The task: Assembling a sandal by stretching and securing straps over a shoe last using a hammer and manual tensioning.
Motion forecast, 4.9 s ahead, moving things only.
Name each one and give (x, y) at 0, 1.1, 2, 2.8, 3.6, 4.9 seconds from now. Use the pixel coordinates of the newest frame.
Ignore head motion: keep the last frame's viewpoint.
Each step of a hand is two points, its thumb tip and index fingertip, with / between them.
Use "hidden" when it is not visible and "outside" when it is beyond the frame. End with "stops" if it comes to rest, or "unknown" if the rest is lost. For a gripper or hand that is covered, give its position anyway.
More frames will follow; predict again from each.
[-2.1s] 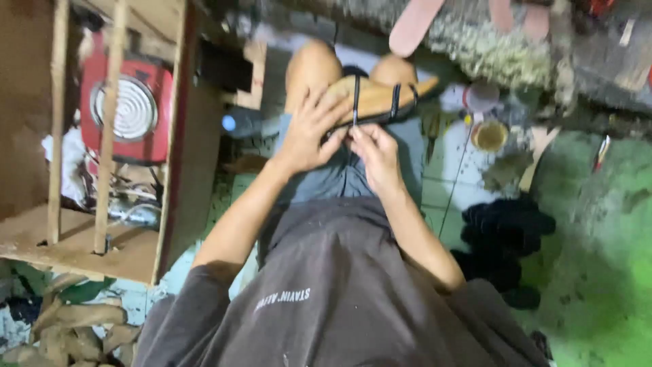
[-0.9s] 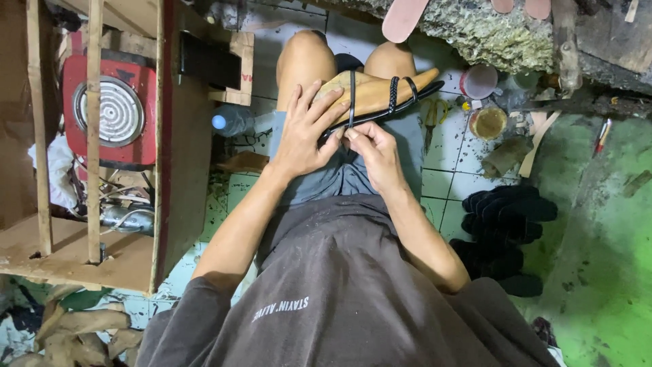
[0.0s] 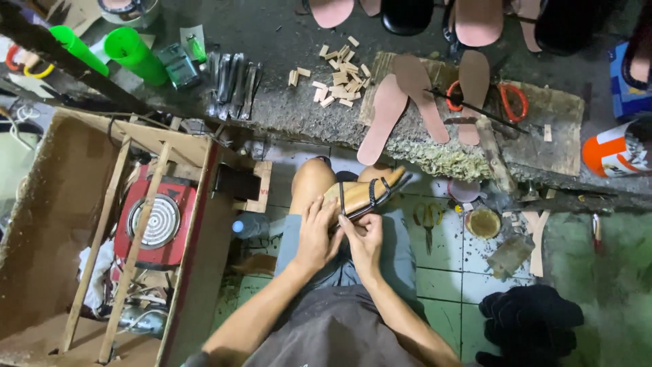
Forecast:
wooden shoe last with black-strapped sandal: (362, 195) (357, 203) (361, 206) (346, 199) (346, 201) (342, 212)
wooden-handled hammer: (492, 150) (492, 150) (492, 150) (482, 140) (403, 244) (500, 162)
left hand: (344, 226)/(336, 202) (357, 223)/(362, 200) (359, 228)/(364, 201) (351, 227)/(349, 182) (349, 221)/(347, 182) (366, 235)/(363, 205)
right hand: (343, 220)/(359, 221) (372, 230)/(372, 229) (369, 229)/(367, 231) (478, 144)/(485, 149) (374, 217)/(385, 227) (394, 188)/(364, 206)

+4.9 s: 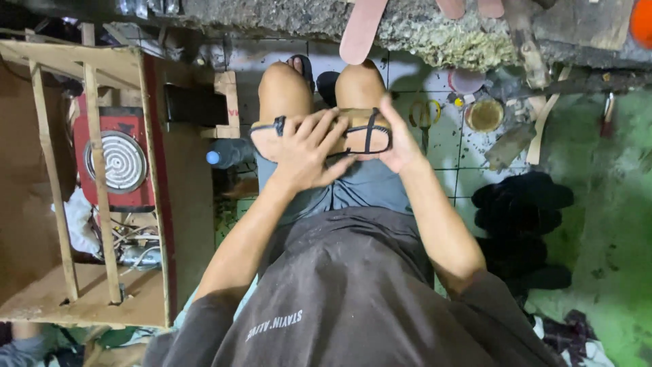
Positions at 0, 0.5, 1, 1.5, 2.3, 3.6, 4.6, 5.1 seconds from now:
wooden shoe last with black-strapped sandal: (322, 137) (276, 157) (314, 137) (371, 188) (372, 186) (372, 186) (346, 191) (316, 205)
thin black strap: hidden hidden hidden hidden hidden (403, 162) (346, 182) (313, 196)
left hand: (354, 159)/(347, 122) (213, 130)/(246, 102) (284, 126)/(335, 122) (356, 184)/(381, 191) (332, 154)/(330, 141) (381, 169)/(389, 165) (316, 178)/(310, 183) (285, 193)/(287, 192)
right hand: (384, 95)/(349, 122) (311, 211)/(319, 163) (348, 204)/(348, 161) (372, 191)/(366, 181) unknown

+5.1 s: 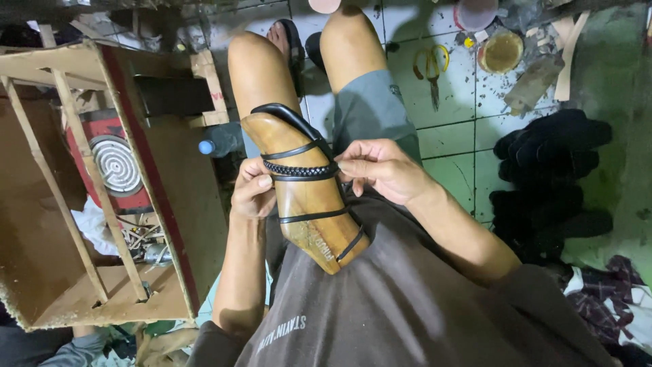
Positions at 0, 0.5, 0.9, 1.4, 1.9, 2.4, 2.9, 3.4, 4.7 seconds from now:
wooden shoe last with black-strapped sandal: (305, 189) (298, 194) (295, 200) (299, 213) (290, 118) (300, 92) (305, 97) (294, 102) (332, 77)
thin black strap: (303, 178) (293, 187) (292, 200) (301, 224) (296, 138) (294, 96) (316, 115) (300, 112) (340, 83)
left hand: (272, 179)/(275, 178) (268, 189)/(278, 166) (270, 194)/(280, 170) (272, 217)/(275, 191) (298, 145)/(244, 116) (305, 133)/(273, 117) (297, 125)/(272, 111) (259, 107)/(257, 115) (331, 114)/(330, 52)
right hand: (342, 165)/(340, 166) (333, 170)/(329, 171) (325, 182)/(319, 179) (318, 202)/(300, 187) (307, 113)/(320, 91) (302, 143)/(318, 149) (337, 174)/(343, 198) (333, 141)/(343, 155) (349, 106)/(343, 123)

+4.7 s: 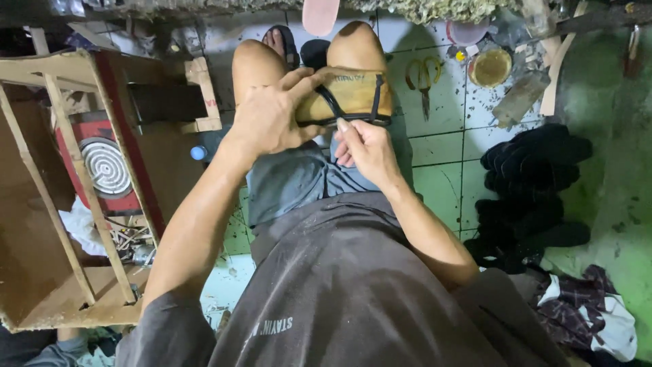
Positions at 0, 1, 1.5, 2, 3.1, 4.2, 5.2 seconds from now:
wooden shoe last with black-strapped sandal: (324, 99) (317, 95) (312, 88) (298, 89) (289, 95) (225, 151) (282, 139)
wooden-handled hammer: (540, 18) (540, 18) (540, 18) hidden (368, 108) outside outside
thin black strap: (332, 104) (335, 110) (327, 93) (325, 81) (309, 79) (236, 132) hidden
left hand: (323, 133)/(323, 74) (328, 117)/(336, 90) (334, 99)/(318, 77) (315, 71)/(303, 58) (292, 56)/(281, 70) (174, 150)/(248, 110) (323, 163)/(304, 96)
right hand: (340, 126)/(334, 141) (340, 127)/(336, 141) (339, 113)/(351, 139) outside (359, 119)/(372, 112) (296, 220)/(274, 191) (356, 156)/(352, 163)

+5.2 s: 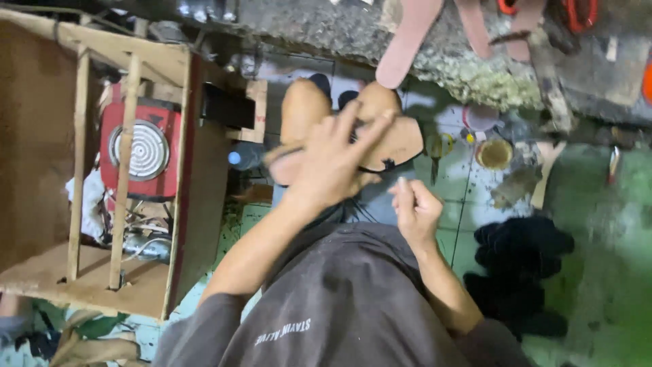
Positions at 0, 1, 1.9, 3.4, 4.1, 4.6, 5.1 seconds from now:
wooden shoe last with black-strapped sandal: (348, 150) (343, 155) (339, 140) (366, 126) (363, 126) (366, 128) (366, 130)
wooden-handled hammer: (548, 76) (548, 76) (548, 76) (552, 74) (476, 204) (388, 145) (532, 210)
flat metal shank strip: hidden hidden (347, 129) (362, 125) (361, 124) (359, 129) (364, 128)
left hand: (373, 179)/(382, 118) outside (305, 149)/(292, 119) (326, 116)/(312, 101) (328, 119)/(305, 104) (327, 125)/(301, 111) (329, 123)/(298, 109)
right hand: (400, 182)/(393, 188) (389, 171)/(395, 147) (375, 132)/(369, 121) (544, 67)/(552, 71) (419, 194)/(423, 175) (385, 166)/(394, 170) (473, 178)/(453, 197)

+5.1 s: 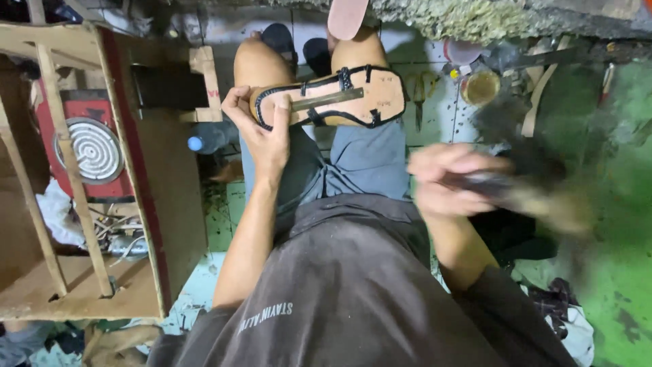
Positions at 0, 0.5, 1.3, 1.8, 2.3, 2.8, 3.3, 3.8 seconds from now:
wooden shoe last with black-strapped sandal: (328, 101) (324, 102) (314, 98) (318, 99) (312, 103) (309, 105) (316, 102) (324, 96)
wooden-handled hammer: (520, 197) (419, 118) outside outside stops
flat metal shank strip: (325, 99) (322, 101) (307, 100) (310, 103) (306, 104) (304, 105) (313, 102) (308, 110)
left hand: (283, 100)/(242, 90) (282, 104)/(240, 96) (261, 108)/(224, 101) (269, 108)/(238, 98) (271, 108)/(239, 100) (265, 110)/(237, 99) (275, 104)/(242, 96) (285, 111)/(298, 102)
right hand: (451, 156)/(431, 174) (408, 141)/(414, 166) outside unknown

